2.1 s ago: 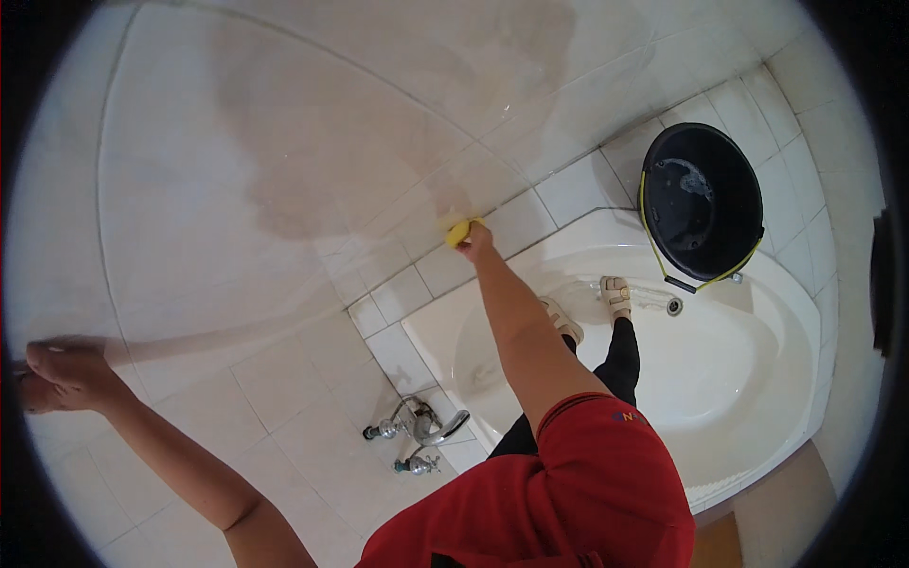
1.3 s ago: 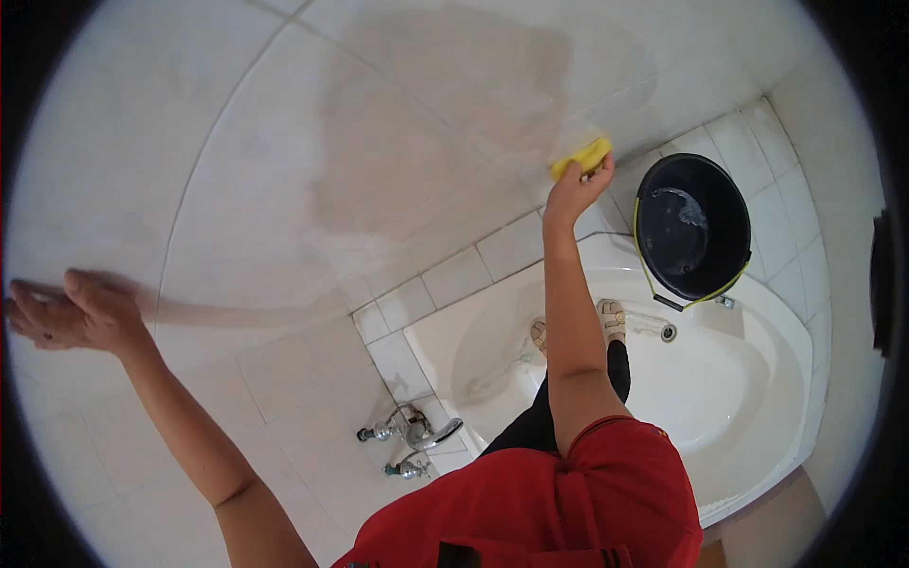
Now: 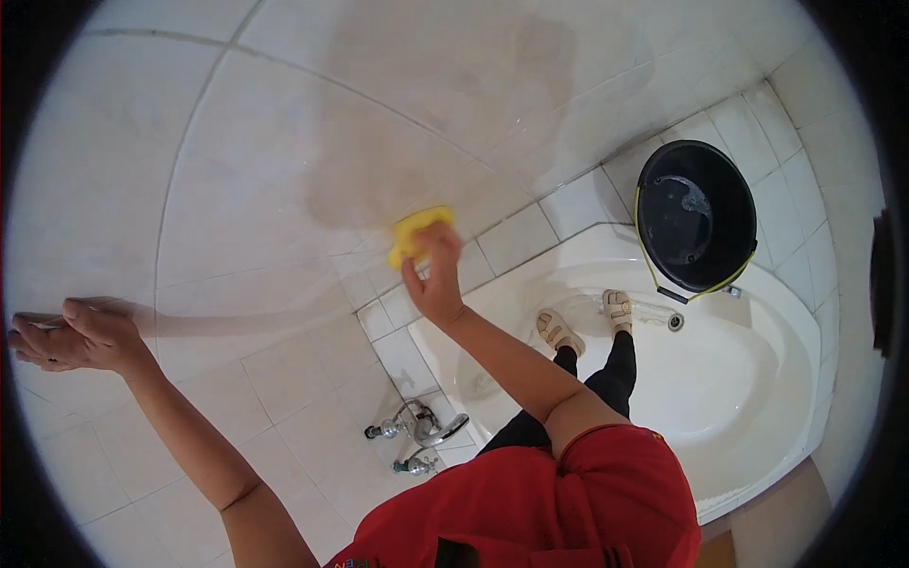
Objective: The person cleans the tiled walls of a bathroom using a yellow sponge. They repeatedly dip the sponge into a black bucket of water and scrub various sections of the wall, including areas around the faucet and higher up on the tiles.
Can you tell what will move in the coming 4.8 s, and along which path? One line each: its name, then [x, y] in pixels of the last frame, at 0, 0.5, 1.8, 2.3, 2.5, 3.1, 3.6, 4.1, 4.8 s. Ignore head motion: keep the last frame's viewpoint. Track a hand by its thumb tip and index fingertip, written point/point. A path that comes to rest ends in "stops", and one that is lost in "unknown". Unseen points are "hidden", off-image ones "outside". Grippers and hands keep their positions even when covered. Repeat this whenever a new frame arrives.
yellow sponge: [419, 233] [426, 210] [757, 256] [757, 256] [757, 256] [722, 255] [785, 266] [822, 204] hidden
black bucket with yellow handle: [696, 217] [696, 217] [713, 224] [779, 253] [796, 255] [817, 264] stops
right hand: [416, 251]/[430, 229] [431, 238]/[430, 219] [750, 243]/[756, 239] [804, 273]/[811, 268] [816, 274]/[825, 269] [720, 251]/[725, 240] [797, 245]/[788, 246] [813, 239]/[799, 242] unknown

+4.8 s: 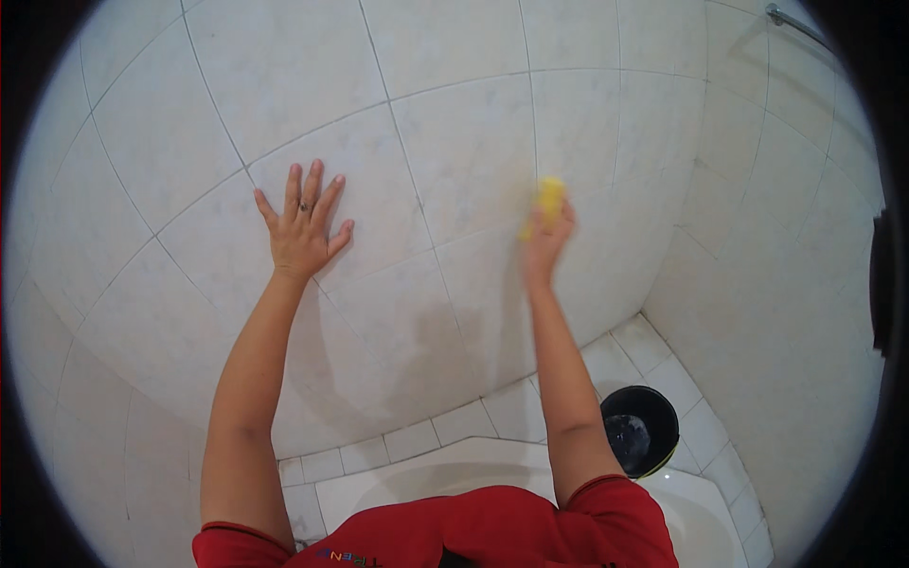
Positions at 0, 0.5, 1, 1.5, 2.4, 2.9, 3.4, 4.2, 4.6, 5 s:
yellow sponge: [548, 203] [509, 74] [615, 82] [581, 115] [543, 230] [534, 269] [536, 280] [426, 336] [483, 379] [506, 324]
left hand: [341, 219]/[336, 175] [341, 220]/[335, 178] [341, 223]/[335, 178] [339, 221]/[333, 176] [338, 218]/[329, 175] [338, 218]/[327, 175] stops
right hand: [528, 215]/[548, 201] [489, 108]/[513, 80] [596, 95]/[616, 80] [564, 137]/[579, 118] [521, 250]/[538, 227] [511, 286]/[529, 272] [521, 296]/[536, 285] [426, 351]/[443, 335] [475, 379]/[481, 377] [493, 336]/[514, 329]

